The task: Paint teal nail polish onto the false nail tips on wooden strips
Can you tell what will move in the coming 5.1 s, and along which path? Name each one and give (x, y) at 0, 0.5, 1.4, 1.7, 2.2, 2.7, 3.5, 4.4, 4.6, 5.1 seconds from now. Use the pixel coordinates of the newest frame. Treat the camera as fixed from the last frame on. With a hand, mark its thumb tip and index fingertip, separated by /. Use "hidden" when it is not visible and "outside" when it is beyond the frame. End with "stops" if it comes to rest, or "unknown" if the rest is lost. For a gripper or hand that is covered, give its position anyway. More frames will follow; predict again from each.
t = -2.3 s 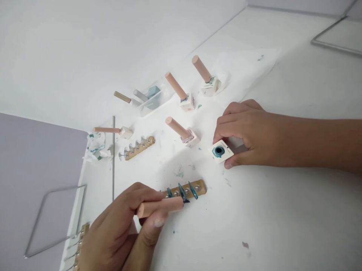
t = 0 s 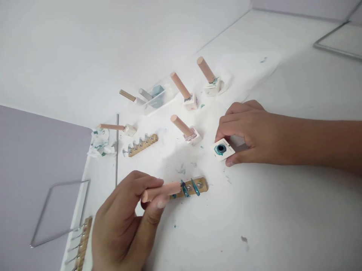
peach nail polish brush cap: (161, 192) (163, 197) (167, 207) (160, 212) (160, 216) (156, 186) (157, 191) (159, 191) (154, 179) (150, 182)

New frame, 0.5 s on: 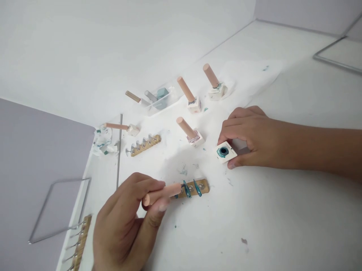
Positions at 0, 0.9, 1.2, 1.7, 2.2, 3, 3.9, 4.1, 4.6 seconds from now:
peach nail polish brush cap: (167, 196) (170, 206) (163, 210) (164, 214) (160, 185) (161, 190) (163, 190) (158, 178) (154, 181)

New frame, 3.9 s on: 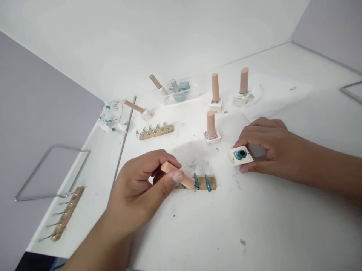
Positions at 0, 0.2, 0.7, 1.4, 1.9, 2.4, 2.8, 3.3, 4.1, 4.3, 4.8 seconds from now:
peach nail polish brush cap: (178, 175) (176, 163) (172, 164) (173, 165) (177, 178) (181, 177) (179, 170) (174, 168) (171, 159) (179, 166) (174, 156)
left hand: (180, 168)/(182, 176) (176, 161)/(178, 166) (175, 160)/(178, 168) (177, 163)/(180, 172) (183, 173)/(183, 181) (183, 170)/(182, 174) (183, 164)/(183, 172) (181, 165)/(180, 173) (174, 154)/(172, 161) (180, 159)/(178, 165) (176, 151)/(175, 161)

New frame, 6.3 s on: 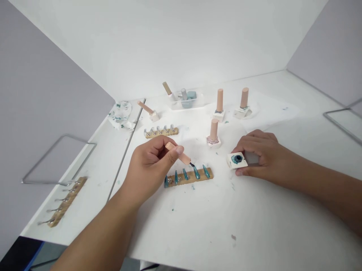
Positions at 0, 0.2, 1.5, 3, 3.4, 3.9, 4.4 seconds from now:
white square nail polish bottle: (237, 160) (237, 160) (237, 160) (235, 156) (235, 156) (228, 172) (225, 179)
peach nail polish brush cap: (178, 154) (185, 159) (180, 151) (164, 136) (155, 137) (174, 195) (198, 200)
left hand: (179, 146)/(177, 157) (186, 151)/(183, 160) (182, 145)/(178, 155) (163, 133)/(163, 136) (151, 137)/(156, 137) (176, 201)/(177, 193) (199, 207)/(198, 197)
right hand: (232, 170)/(238, 163) (232, 170)/(239, 163) (232, 170)/(238, 163) (231, 166)/(235, 158) (230, 168)/(234, 157) (222, 184)/(230, 172) (222, 187)/(229, 175)

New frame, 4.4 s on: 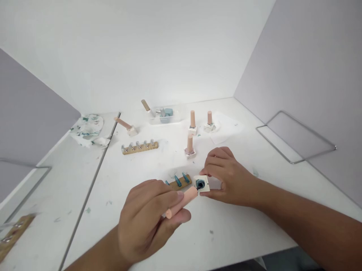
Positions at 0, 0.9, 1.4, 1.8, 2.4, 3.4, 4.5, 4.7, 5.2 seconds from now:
white square nail polish bottle: (202, 184) (202, 187) (210, 164) (221, 143) stops
peach nail polish brush cap: (182, 202) (198, 194) (211, 155) (223, 132) (220, 133) (224, 134) stops
left hand: (183, 208)/(182, 200) (194, 202)/(196, 192) (174, 203)/(158, 158) (139, 175)/(136, 148) (148, 161)/(149, 149) (147, 159)/(150, 153) (157, 163)/(159, 161) stops
right hand: (200, 191)/(204, 179) (202, 187)/(205, 184) (205, 176)/(214, 166) (218, 148)/(222, 144) (218, 147)/(222, 143) (225, 146)/(228, 132) (251, 139)/(260, 122) (252, 135)/(261, 120) (218, 119)/(218, 115)

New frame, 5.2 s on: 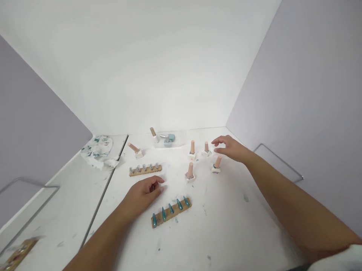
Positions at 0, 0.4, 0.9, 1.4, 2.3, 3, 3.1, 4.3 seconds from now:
white square nail polish bottle: (207, 154) (208, 153) (211, 146) (233, 169) (169, 260) outside outside (154, 196)
peach nail polish brush cap: (206, 146) (207, 147) (215, 138) (245, 159) outside outside outside (171, 189)
thin white tissue sheet: (221, 155) (223, 156) (225, 158) (227, 171) outside hidden hidden hidden
left hand: (163, 187)/(163, 185) (162, 188)/(162, 185) (162, 186)/(162, 185) (145, 204)/(149, 194) outside/(170, 248) outside/(160, 253) outside/(160, 253) (153, 203)/(155, 194)
right hand: (214, 148)/(214, 144) (207, 151)/(207, 149) (211, 149)/(214, 145) (229, 171)/(231, 165) (181, 270)/(163, 250) (175, 268)/(158, 230) (173, 270)/(157, 230) (173, 190)/(171, 185)

